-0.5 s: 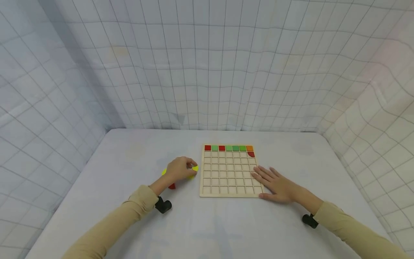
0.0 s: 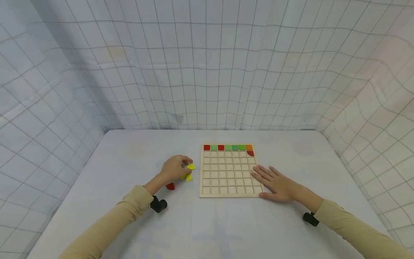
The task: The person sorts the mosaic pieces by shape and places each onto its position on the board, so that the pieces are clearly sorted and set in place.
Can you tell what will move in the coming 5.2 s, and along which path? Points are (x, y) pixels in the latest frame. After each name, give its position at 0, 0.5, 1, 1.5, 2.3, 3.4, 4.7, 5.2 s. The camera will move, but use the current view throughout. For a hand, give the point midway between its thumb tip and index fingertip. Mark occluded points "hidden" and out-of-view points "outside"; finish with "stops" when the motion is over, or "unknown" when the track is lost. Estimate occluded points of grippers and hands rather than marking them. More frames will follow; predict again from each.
yellow quarter-circle mosaic piece: (191, 166) (191, 166) (193, 164) (203, 159) (223, 152) (240, 152) (243, 154) (244, 154)
left hand: (185, 167) (185, 167) (188, 164) (198, 160) (219, 153) (235, 152) stops

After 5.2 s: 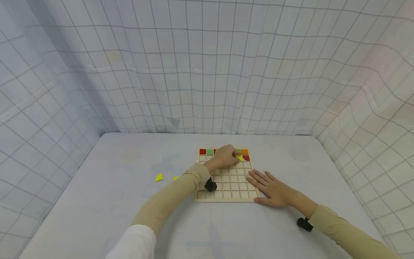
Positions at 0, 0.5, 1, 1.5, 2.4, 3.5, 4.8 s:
left hand: (234, 157) (228, 157) (217, 155) (199, 154) (173, 168) (160, 192) (165, 185)

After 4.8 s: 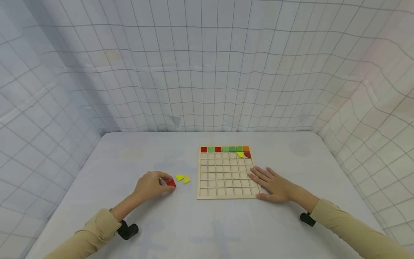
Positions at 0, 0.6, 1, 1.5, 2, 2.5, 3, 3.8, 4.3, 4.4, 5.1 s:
red quarter-circle mosaic piece: (171, 183) (180, 172) (189, 164) (199, 159) (211, 156) (217, 152) (223, 152) (230, 153) (231, 154) stops
left hand: (167, 183) (176, 173) (184, 165) (194, 160) (206, 158) (213, 153) (218, 152) (226, 155) stops

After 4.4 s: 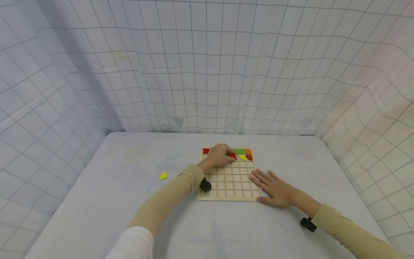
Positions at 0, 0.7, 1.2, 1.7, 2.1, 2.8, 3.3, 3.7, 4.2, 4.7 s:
left hand: (229, 157) (230, 157) (229, 157) (229, 157) (228, 157) (217, 151) (200, 151) (191, 158) (182, 175) (182, 181)

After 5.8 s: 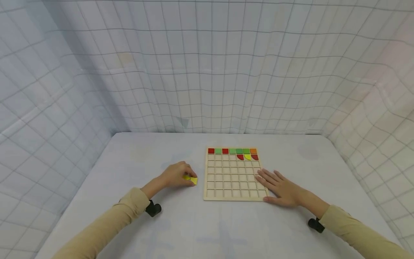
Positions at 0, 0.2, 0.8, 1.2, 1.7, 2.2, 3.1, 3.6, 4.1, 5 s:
yellow quarter-circle mosaic piece: (194, 181) (195, 178) (205, 165) (210, 160) (218, 157) (224, 155) (234, 156) stops
left hand: (190, 182) (190, 179) (200, 166) (205, 162) (213, 158) (219, 156) (229, 156) stops

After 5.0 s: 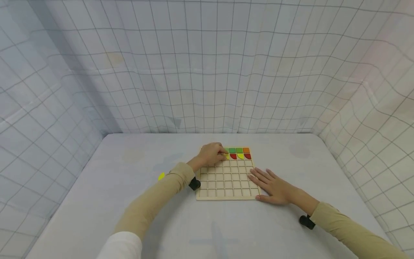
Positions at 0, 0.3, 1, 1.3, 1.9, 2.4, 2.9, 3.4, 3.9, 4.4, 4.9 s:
yellow quarter-circle mosaic piece: (162, 176) (162, 176) (162, 176) (162, 176) (162, 176) (162, 176) (162, 176) (164, 176) (164, 176) (165, 174) (170, 169)
left hand: (220, 156) (213, 155) (192, 156) (183, 158) (164, 168) (154, 175) (156, 176) (159, 177) (158, 177) (159, 175) (164, 170)

